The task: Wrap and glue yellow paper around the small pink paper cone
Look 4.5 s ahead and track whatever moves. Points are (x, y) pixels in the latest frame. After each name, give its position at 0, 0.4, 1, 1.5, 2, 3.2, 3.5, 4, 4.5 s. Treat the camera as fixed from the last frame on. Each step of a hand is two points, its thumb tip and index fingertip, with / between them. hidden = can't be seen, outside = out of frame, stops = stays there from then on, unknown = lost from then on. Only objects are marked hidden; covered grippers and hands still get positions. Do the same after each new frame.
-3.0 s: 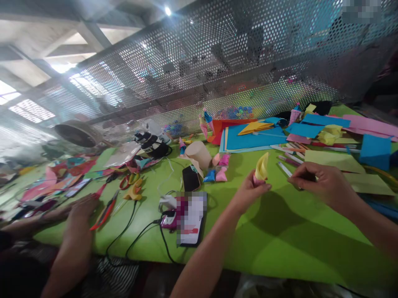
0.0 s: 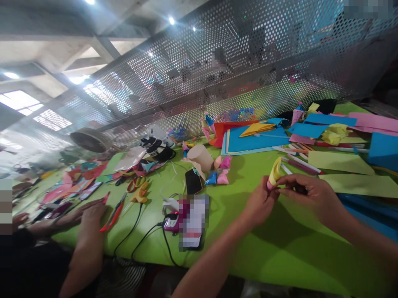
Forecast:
pink paper cone with yellow paper swirl: (274, 175) (274, 175) (276, 177) (279, 180) (276, 174) (282, 178) (279, 176) stops
left hand: (281, 188)/(276, 184) (286, 191)/(281, 181) (286, 196)/(282, 187) (287, 200)/(284, 187) (280, 188)/(279, 185) (286, 192)/(281, 184) (285, 189)/(270, 180) (279, 184)/(277, 179) (280, 184)/(277, 176)
right hand: (278, 189)/(275, 186) (286, 184)/(281, 182) (287, 187)/(284, 184) (284, 186)/(283, 189) (284, 184)/(280, 183) (278, 189)/(282, 192) (283, 188)/(280, 187) (280, 189)/(281, 188) (281, 186)/(278, 186)

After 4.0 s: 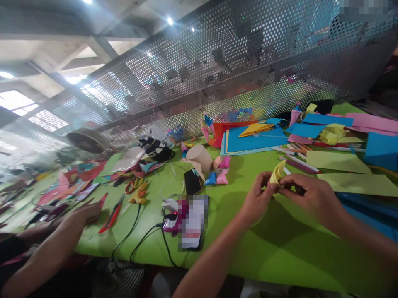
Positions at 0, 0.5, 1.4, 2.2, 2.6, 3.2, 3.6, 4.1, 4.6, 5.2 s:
left hand: (277, 183)/(276, 178) (279, 183)/(276, 176) (277, 183)/(273, 176) (276, 186)/(276, 168) (280, 186)/(277, 172) (278, 183)/(275, 175) (282, 184)/(279, 178) (278, 184)/(275, 175) stops
right hand: (279, 189)/(280, 187) (280, 185)/(277, 185) (282, 184)/(277, 181) (280, 184)/(280, 181) (285, 182)/(281, 180) (285, 181)/(282, 179) (284, 182)/(280, 183) (287, 180)/(287, 181) (282, 184)/(278, 183) (286, 181)/(280, 178)

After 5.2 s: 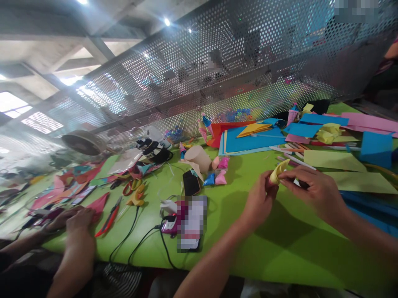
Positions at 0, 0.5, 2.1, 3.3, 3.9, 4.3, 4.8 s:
pink paper cone with yellow paper swirl: (277, 174) (277, 173) (276, 175) (281, 197) (271, 169) (274, 173) (278, 176)
left hand: (277, 186)/(274, 174) (279, 185)/(279, 177) (276, 185)/(274, 179) (280, 204)/(281, 201) (273, 181)/(274, 173) (275, 185)/(273, 171) (276, 187)/(273, 173)
right hand: (284, 180)/(278, 178) (285, 180)/(282, 180) (286, 180)/(281, 180) (288, 190)/(288, 196) (281, 182)/(276, 180) (282, 182)/(278, 179) (280, 182)/(277, 184)

